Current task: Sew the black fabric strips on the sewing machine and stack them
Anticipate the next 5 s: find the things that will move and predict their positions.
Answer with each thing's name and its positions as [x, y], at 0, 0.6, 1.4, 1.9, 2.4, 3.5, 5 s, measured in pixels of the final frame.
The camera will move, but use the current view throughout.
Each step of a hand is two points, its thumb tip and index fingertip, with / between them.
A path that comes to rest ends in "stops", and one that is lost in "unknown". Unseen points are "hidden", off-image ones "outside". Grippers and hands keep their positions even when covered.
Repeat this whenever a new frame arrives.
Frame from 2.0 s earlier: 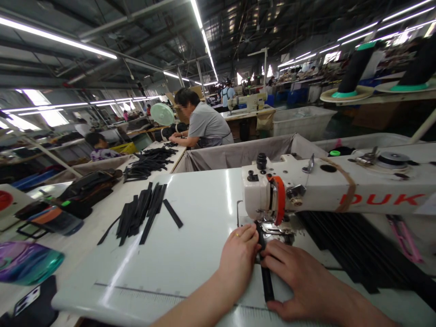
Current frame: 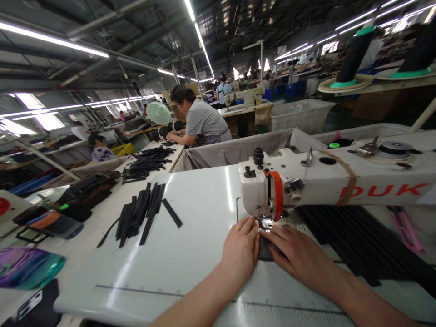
black fabric strip: [261, 224] [232, 222] [195, 218] stops
black fabric strip: hidden hidden [298, 265] [269, 262] [269, 255] [267, 258] [261, 227]
left hand: [258, 235]/[263, 228] [257, 238]/[264, 228] [254, 233]/[251, 220] [250, 230]/[252, 223] [254, 233]/[261, 230] [259, 230]/[264, 234] [257, 232]/[266, 230]
right hand: [270, 245]/[261, 236] [275, 241]/[266, 240] [297, 267]/[288, 255] [283, 255]/[257, 247] [280, 249]/[257, 238] [276, 247]/[257, 240] [275, 238]/[262, 233]

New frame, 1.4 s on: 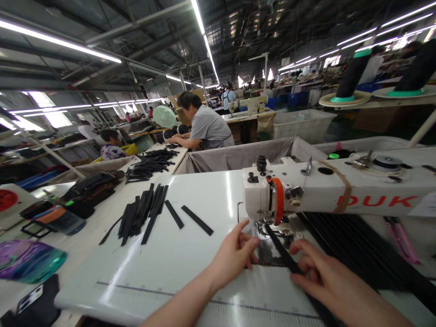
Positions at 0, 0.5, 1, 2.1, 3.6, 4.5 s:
black fabric strip: [296, 270] [268, 265] [268, 259] [266, 262] [261, 231] [261, 232]
left hand: [254, 236]/[252, 224] [250, 234]/[252, 227] [254, 237]/[261, 234] [259, 234]/[264, 238] stops
right hand: [295, 272]/[287, 260] [282, 259]/[257, 251] [279, 254]/[257, 242] [275, 251]/[257, 243] [275, 242]/[262, 237] [274, 242]/[262, 236]

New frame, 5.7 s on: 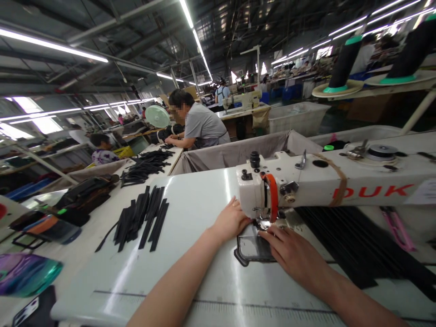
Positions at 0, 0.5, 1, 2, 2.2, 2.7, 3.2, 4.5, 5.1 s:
black fabric strip: [255, 223] [259, 273] [264, 275] [271, 276] [272, 276] [264, 247] [257, 228] stops
left hand: [249, 215]/[252, 215] [253, 243]/[257, 237] [259, 254]/[261, 236] [252, 244]/[262, 229] [253, 242]/[261, 229] [257, 240]/[263, 232] [258, 245]/[265, 247] [257, 241]/[263, 244] [257, 240]/[265, 247]
right hand: [273, 241]/[260, 232] [265, 268]/[253, 245] [272, 274]/[258, 253] [273, 262]/[258, 246] [272, 259]/[257, 244] [277, 265]/[269, 271] [274, 251]/[259, 244] [271, 248]/[259, 238] [271, 248]/[260, 240]

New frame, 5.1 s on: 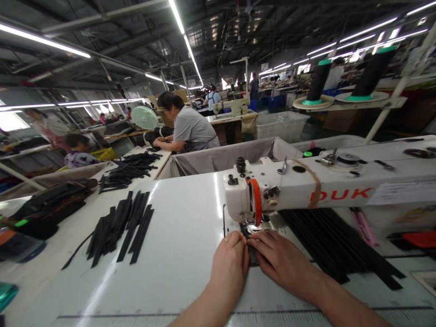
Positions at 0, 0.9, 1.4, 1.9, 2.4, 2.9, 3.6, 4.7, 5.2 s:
black fabric strip: [245, 232] [193, 234] [162, 236] stops
black fabric strip: hidden [308, 268] [259, 279] [251, 264] [250, 268] [251, 265] [246, 244] [244, 230] [244, 230]
left hand: [243, 244]/[251, 251] [243, 224]/[247, 219] [221, 235]/[224, 228] [235, 233]/[238, 226] [242, 237]/[249, 240] stops
right hand: [257, 251]/[246, 244] [282, 234]/[282, 229] [248, 258]/[244, 260] [267, 260]/[242, 251] [265, 261]/[243, 251] [264, 259]/[244, 250] [263, 262]/[250, 264] [258, 252]/[243, 243] [259, 251]/[243, 243]

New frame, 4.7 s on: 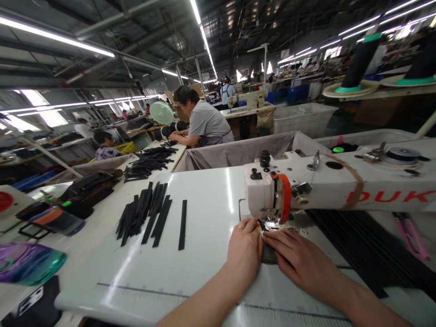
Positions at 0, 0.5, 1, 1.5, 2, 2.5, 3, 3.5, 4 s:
black fabric strip: [262, 227] [263, 227] [246, 207] [271, 275] [272, 279] [272, 278] [272, 268] [265, 239] [261, 227]
left hand: [263, 233]/[267, 235] [263, 234]/[267, 237] [247, 212]/[251, 215] [260, 246]/[266, 238] [262, 249]/[269, 241] [263, 248]/[268, 241] [264, 241]/[269, 236] [265, 246]/[269, 241] [262, 243]/[266, 244]
right hand: [278, 251]/[262, 239] [279, 250]/[262, 240] [279, 252]/[263, 241] [272, 267]/[261, 250] [273, 273]/[264, 255] [273, 269]/[263, 252] [278, 259]/[264, 249] [279, 264]/[269, 262] [276, 252]/[264, 240]

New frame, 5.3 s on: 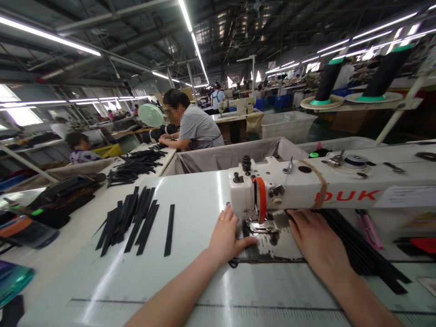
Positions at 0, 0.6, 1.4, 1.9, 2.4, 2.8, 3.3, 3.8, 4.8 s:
black fabric strip: hidden [264, 254] [254, 275] [255, 276] [256, 273] [253, 255] [248, 231] [248, 230] [240, 213]
left hand: [256, 240]/[248, 220] [244, 240]/[245, 238] [244, 237]/[249, 241] [246, 237]/[253, 241] [246, 233]/[250, 239] [245, 234]/[251, 237] [246, 236]/[252, 241] [246, 240]/[252, 243] [251, 240]/[249, 232]
right hand: [291, 224]/[285, 220] [287, 263]/[267, 247] [269, 264]/[247, 254] [269, 262]/[246, 251] [266, 257]/[246, 248] [265, 262]/[254, 266] [265, 250]/[248, 245] [265, 248]/[249, 241] unknown

